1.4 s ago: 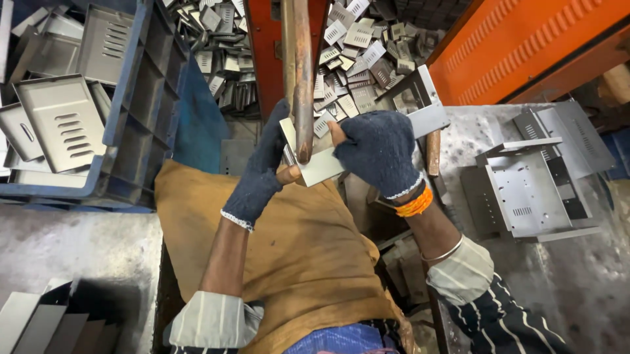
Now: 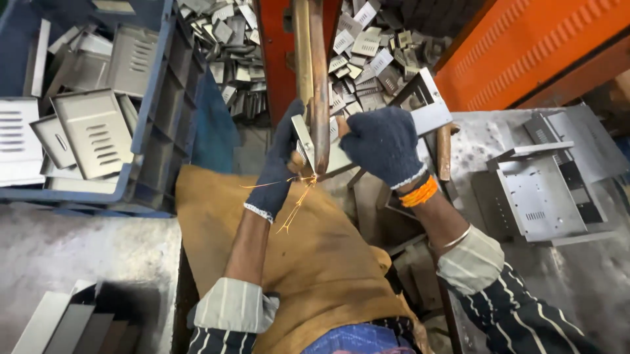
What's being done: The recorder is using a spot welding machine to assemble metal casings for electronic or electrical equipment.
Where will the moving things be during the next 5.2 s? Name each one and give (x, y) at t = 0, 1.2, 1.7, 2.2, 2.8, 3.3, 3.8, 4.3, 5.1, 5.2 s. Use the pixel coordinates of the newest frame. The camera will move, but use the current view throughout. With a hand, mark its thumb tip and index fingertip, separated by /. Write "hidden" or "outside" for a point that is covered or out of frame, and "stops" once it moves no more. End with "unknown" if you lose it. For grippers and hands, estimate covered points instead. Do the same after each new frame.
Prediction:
vented grey metal casing: (369, 128) (288, 203) (254, 126) (255, 123) (258, 116) (270, 107) (291, 177) outside (592, 176) (592, 176)
left hand: (309, 152)/(297, 106) (279, 178)/(270, 208) (298, 141)/(283, 140) (297, 145)/(282, 140) (306, 132)/(287, 140) (311, 127)/(294, 129) (327, 181)/(309, 187) (495, 235)/(508, 220) (441, 218)/(443, 215) (433, 218)/(433, 212)
right hand: (339, 130)/(355, 137) (382, 170)/(385, 155) (319, 172)/(337, 117) (317, 172)/(335, 120) (344, 154)/(342, 119) (362, 137)/(344, 114) (375, 168)/(367, 153) (584, 179)/(604, 179) (430, 179)/(442, 170) (408, 182)/(417, 173)

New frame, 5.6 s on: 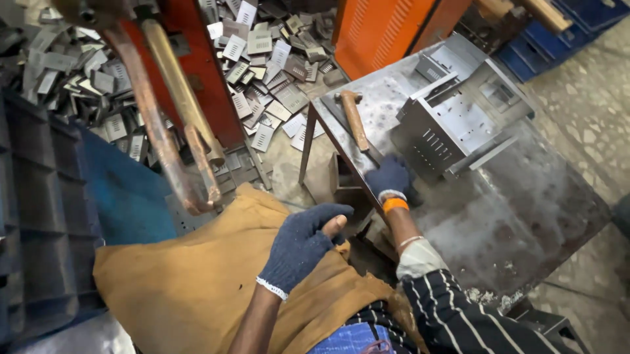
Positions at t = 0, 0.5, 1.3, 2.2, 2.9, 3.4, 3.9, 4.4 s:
flat file with black handle: (366, 149) (356, 179) (231, 247) (237, 255) (228, 239) (361, 172) (360, 155) (337, 190)
left hand: (343, 219)/(345, 212) (328, 205)/(331, 212) (144, 156)/(167, 136) (177, 153)/(196, 141) (142, 139)/(166, 140) (248, 213)/(259, 209) (267, 215)/(277, 208) (111, 346)/(85, 332)
right hand: (371, 169)/(391, 150) (358, 192)/(354, 195) (245, 290)/(245, 283) (250, 266)/(239, 280) (255, 254)/(248, 264) (358, 181)/(364, 177) (364, 175)/(380, 166) (178, 344)/(174, 326)

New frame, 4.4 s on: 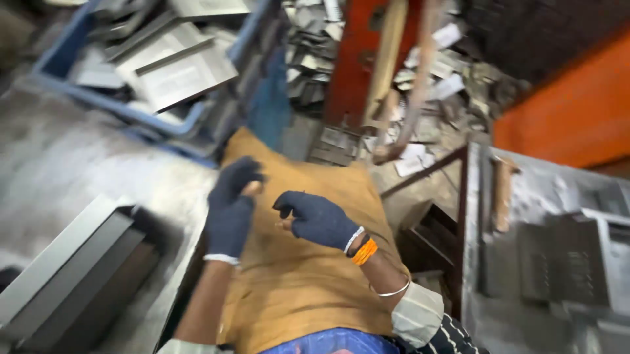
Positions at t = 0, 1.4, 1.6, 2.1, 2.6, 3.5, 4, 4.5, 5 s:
perforated grey casing body: (59, 261) (135, 198) (241, 95) (575, 120) (459, 139) (439, 156) (443, 158) (444, 143) (445, 98)
louvered metal end plate: (187, 75) (187, 75) (187, 75) (252, 84) (298, 166) (346, 181) (344, 175) (345, 171) (346, 124)
left hand: (254, 187)/(248, 164) (188, 217)/(176, 182) (175, 109)/(146, 87) (261, 100)/(243, 96) (301, 163)/(327, 167) (344, 138)/(379, 141) (344, 152)/(379, 148) (391, 200)/(360, 151) (390, 162)/(349, 113)
right hand: (282, 225)/(284, 211) (202, 216)/(207, 174) (274, 183)/(311, 156) (508, 149)/(492, 136) (459, 175)/(455, 157) (416, 198)/(433, 178) (423, 204)/(440, 184) (432, 193)/(444, 167) (429, 146)/(432, 130)

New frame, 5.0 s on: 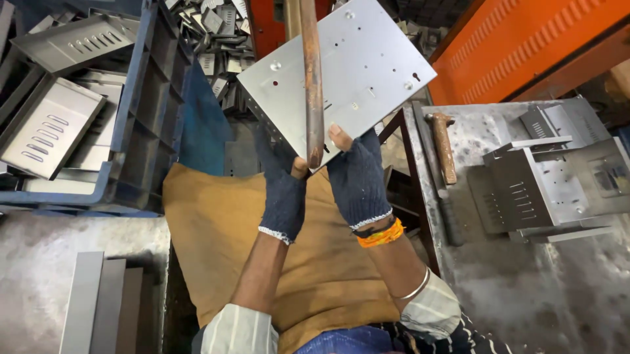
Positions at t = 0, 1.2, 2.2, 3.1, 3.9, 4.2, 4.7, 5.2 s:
perforated grey casing body: (337, 81) (337, 84) (354, 111) (348, 107) (353, 102) (352, 112) (345, 93) (346, 87)
louvered metal end plate: (271, 126) (265, 130) (358, 192) (355, 183) (339, 188) (339, 197) (359, 178) hidden
left hand: (304, 161)/(258, 119) (305, 166)/(258, 126) (286, 173)/(283, 137) (287, 172)/(290, 141) (286, 167)/(295, 150) (290, 178)/(298, 159) (327, 184)/(298, 142) (313, 191)/(289, 144)
right hand: (337, 133)/(339, 114) (336, 134)/(340, 111) (385, 133)/(367, 120) (383, 119)/(363, 113) (375, 135)/(375, 107) (378, 138)/(377, 108) (384, 113)/(369, 94) (385, 111)/(371, 89)

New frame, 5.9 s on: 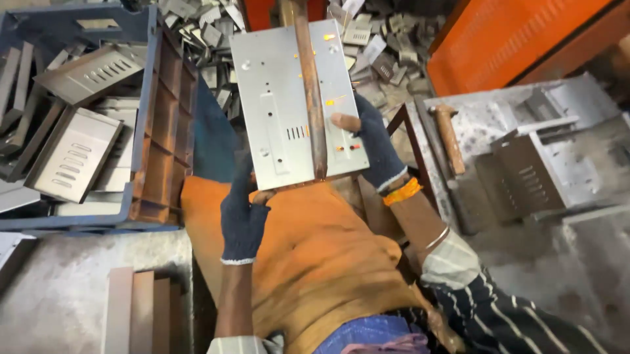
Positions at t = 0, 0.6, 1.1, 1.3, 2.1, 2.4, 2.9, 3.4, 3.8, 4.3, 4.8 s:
perforated grey casing body: (300, 105) (329, 95) (339, 96) (344, 80) (362, 137) (365, 136) (364, 119) (357, 167) (284, 201) (243, 132) (246, 131)
louvered metal end plate: hidden (336, 175) (343, 167) (346, 164) (284, 162) (285, 163) (284, 143) (275, 194) (331, 205) (321, 140) (321, 143)
left hand: (262, 190)/(248, 152) (308, 191)/(274, 145) (347, 199)/(289, 152) (339, 193)/(284, 150) (304, 175)/(278, 121) (301, 181)/(283, 122) (303, 163)/(282, 111) (223, 189)/(262, 162) (258, 182)/(261, 207) (291, 129)/(266, 140) (285, 136)/(272, 140)
right hand: (338, 116)/(330, 96) (366, 102)/(353, 87) (379, 107)/(365, 86) (383, 106)/(370, 91) (327, 135)/(344, 149) (327, 138)/(347, 153) (323, 134)/(341, 144) (324, 163)/(343, 182) (368, 170)/(364, 157) (309, 170)/(325, 115) (309, 174)/(320, 119)

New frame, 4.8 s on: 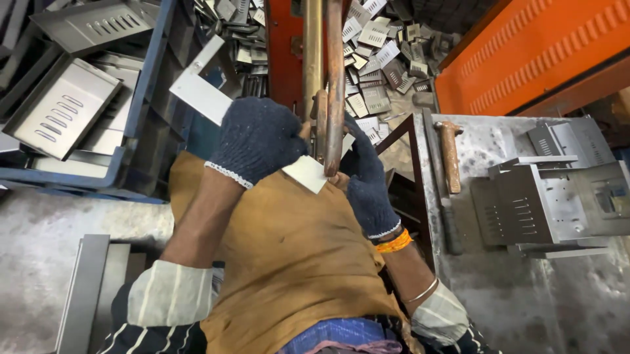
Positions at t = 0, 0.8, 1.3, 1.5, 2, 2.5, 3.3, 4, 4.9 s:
perforated grey casing body: (261, 120) (267, 158) (535, 200) (624, 175) (570, 179) stops
louvered metal end plate: (346, 148) (362, 180) outside outside outside hidden hidden hidden hidden
perforated grey casing body: (84, 293) (84, 293) (84, 293) (84, 293) (84, 293) (84, 293) (22, 312) (219, 123) (447, 98)
louvered metal end plate: (63, 108) (63, 108) (63, 108) (63, 108) (63, 108) (63, 108) (63, 108) (90, 94) (258, 182)
left hand: (306, 133)/(290, 135) (323, 159)/(303, 165) (551, 306)/(592, 274) (528, 279)/(571, 271) (453, 234)/(467, 227) (187, 224)/(165, 200) (75, 341)/(42, 291) (99, 120)/(95, 119) (255, 183)/(280, 176)
right hand: (325, 177)/(343, 120) (379, 158)/(358, 142) outside outside (562, 196)/(551, 205) (233, 225)/(230, 217) (113, 305)/(64, 280) (235, 185)/(259, 163) (443, 138)/(440, 116)

